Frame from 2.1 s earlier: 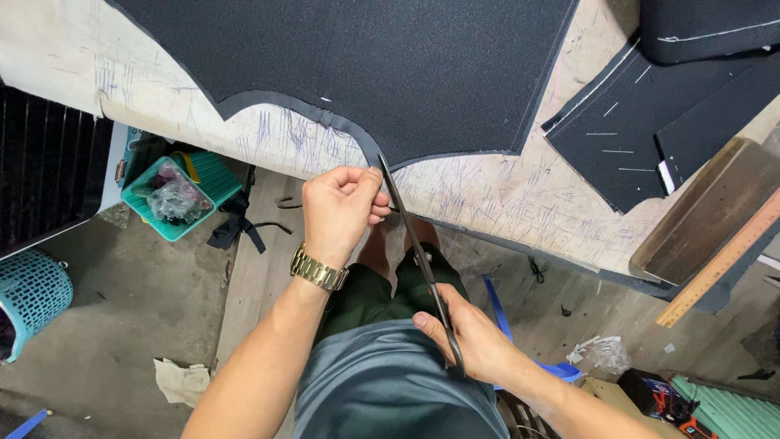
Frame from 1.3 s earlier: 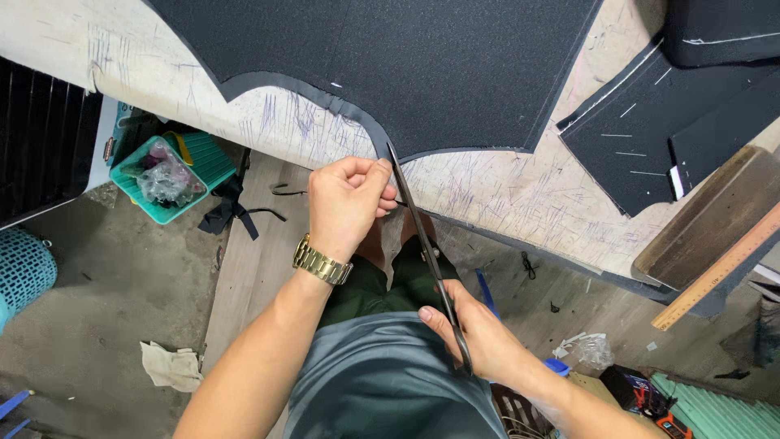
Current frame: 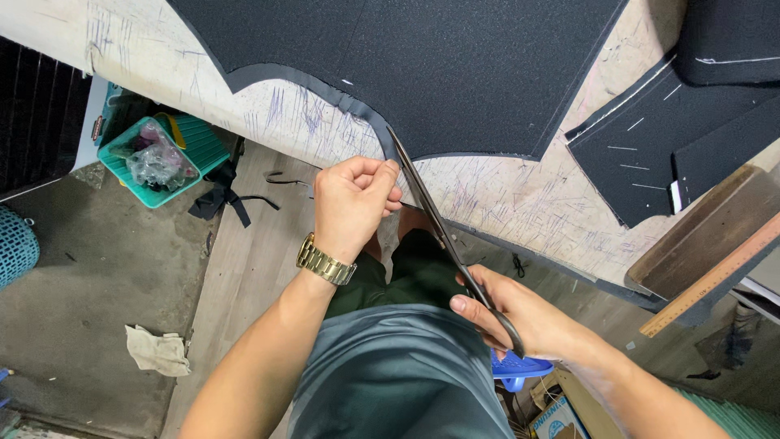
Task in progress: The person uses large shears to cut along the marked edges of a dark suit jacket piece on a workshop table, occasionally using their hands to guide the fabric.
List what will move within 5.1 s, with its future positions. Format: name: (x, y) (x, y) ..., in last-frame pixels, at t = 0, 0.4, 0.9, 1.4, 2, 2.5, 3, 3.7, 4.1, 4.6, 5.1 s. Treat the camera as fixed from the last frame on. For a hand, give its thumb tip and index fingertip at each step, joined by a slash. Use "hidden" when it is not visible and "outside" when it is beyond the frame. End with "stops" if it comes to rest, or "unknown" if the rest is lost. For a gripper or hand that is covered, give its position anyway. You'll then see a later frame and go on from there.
large metal tailor's shears: (451, 248) (462, 244) (425, 220) (252, 203) (165, 220) (88, 178) (95, 140) (99, 136) (94, 137) (92, 130) (83, 108)
left hand: (394, 164)/(397, 179) (391, 168)/(396, 181) (198, 90)/(222, 103) outside outside outside outside outside stops
right hand: (451, 301)/(477, 308) (475, 312)/(498, 312) (435, 311)/(435, 297) (207, 269)/(233, 284) (89, 257)/(111, 255) outside/(1, 192) outside/(10, 141) outside/(21, 137) outside/(7, 133) outside outside

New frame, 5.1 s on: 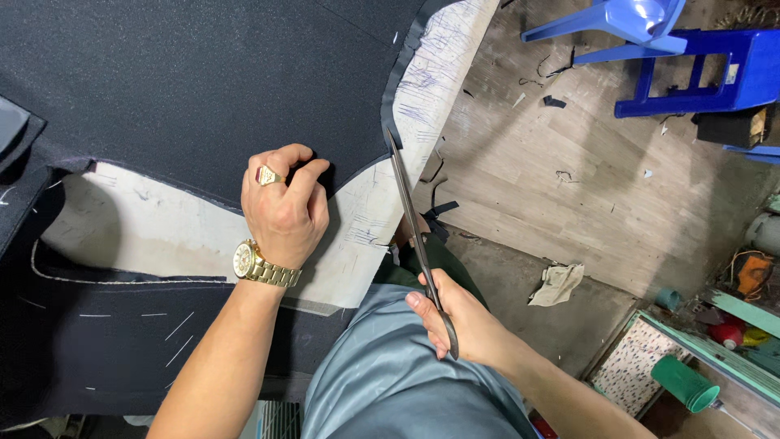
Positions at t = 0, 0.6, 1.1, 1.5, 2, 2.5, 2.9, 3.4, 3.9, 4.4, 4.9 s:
large metal tailor's shears: (419, 243) (410, 241) (405, 239) (397, 238) (388, 232) (385, 221) (375, 221) (372, 211) (365, 206) (361, 202) (357, 190)
left hand: (306, 174)/(323, 164) (303, 173)/(322, 164) (303, 174)/(324, 164) (303, 172)/(322, 164) (301, 172)/(321, 164) (299, 172)/(324, 166) (298, 172)/(322, 168) (297, 172)/(323, 168) (293, 174)/(320, 169) (282, 175)/(305, 156) (263, 177)/(260, 143)
right hand: (408, 297)/(413, 294) (395, 295)/(402, 293) (386, 291)/(396, 287) (375, 291)/(385, 289) (362, 285)/(372, 287) (354, 274)/(367, 274) (342, 272)/(351, 273) (336, 261)/(345, 262) (323, 252)/(335, 258) (317, 247)/(327, 251) (310, 229)/(322, 237)

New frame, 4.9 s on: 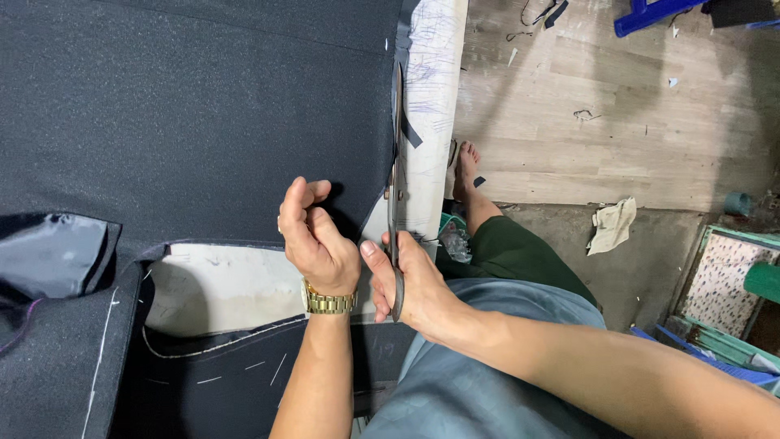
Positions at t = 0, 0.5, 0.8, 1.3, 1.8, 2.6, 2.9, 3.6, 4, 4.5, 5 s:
large metal tailor's shears: (394, 194) (392, 190) (391, 183) (390, 180) (409, 194) (402, 183) (394, 160) stops
left hand: (309, 210)/(298, 180) (303, 213)/(294, 187) (288, 223)/(280, 195) (286, 222)/(278, 195) (325, 202)/(334, 190) (374, 146)/(377, 140) (375, 146)/(379, 140) (378, 146)/(382, 140) (378, 146)/(381, 138) (378, 146)/(381, 137) (369, 144)/(376, 136)
right hand: (364, 244)/(374, 248) (359, 238)/(371, 242) (356, 228)/(367, 235) (355, 226)/(366, 233) (387, 247)/(390, 251) (380, 238)/(386, 247) (368, 210)/(372, 232) (358, 206)/(365, 228) (356, 205)/(364, 228) (354, 206)/(364, 229) (362, 201)/(366, 224)

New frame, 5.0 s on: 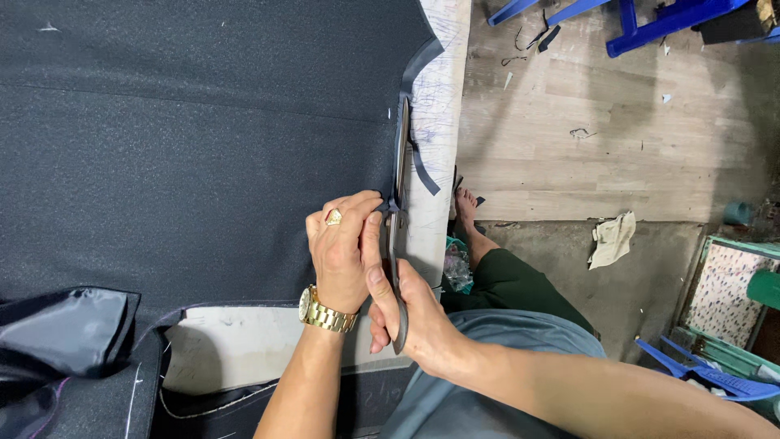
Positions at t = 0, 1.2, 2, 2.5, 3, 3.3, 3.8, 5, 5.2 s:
large metal tailor's shears: (396, 219) (394, 215) (394, 216) (495, 258) (585, 71) outside outside outside outside
narrow curved dark fabric strip: (407, 102) (407, 102) (407, 102) (407, 102) (407, 102) (407, 102) (401, 129) (400, 146) (400, 146)
left hand: (373, 214)/(380, 205) (373, 215)/(381, 206) (373, 215)/(382, 205) (381, 218)/(382, 208) (382, 206)/(375, 223) (382, 150)/(383, 158) (437, 59)/(432, 74) (428, 69)/(434, 80) (428, 71)/(434, 80)
right hand: (368, 268)/(372, 285) (364, 258)/(372, 281) (363, 259)/(370, 281) (530, 287)/(550, 320) (638, 77)/(618, 84) outside outside outside outside

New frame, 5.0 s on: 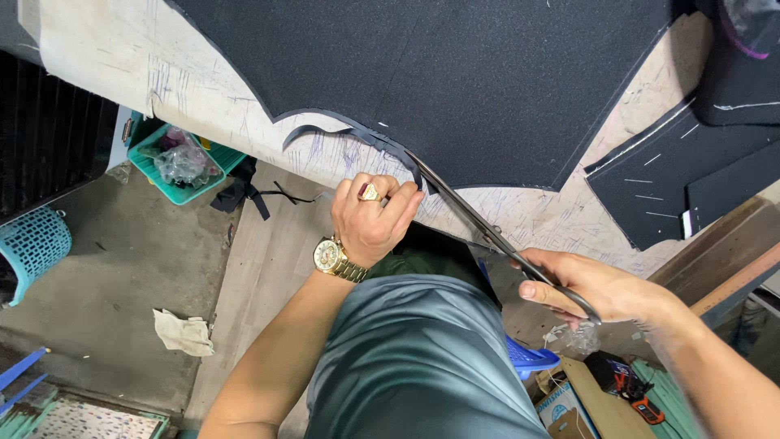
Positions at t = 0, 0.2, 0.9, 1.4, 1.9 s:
large metal tailor's shears: (494, 237) (497, 233) (504, 222) (518, 239) (556, 233)
left hand: (421, 185)/(410, 189) (419, 185)/(409, 189) (418, 185)/(409, 188) (382, 208)/(376, 211) (265, 200)/(268, 189)
right hand: (518, 292)/(533, 293) (523, 286)/(537, 292) (537, 274)/(543, 275) (558, 305)/(542, 281) (564, 304)/(551, 290)

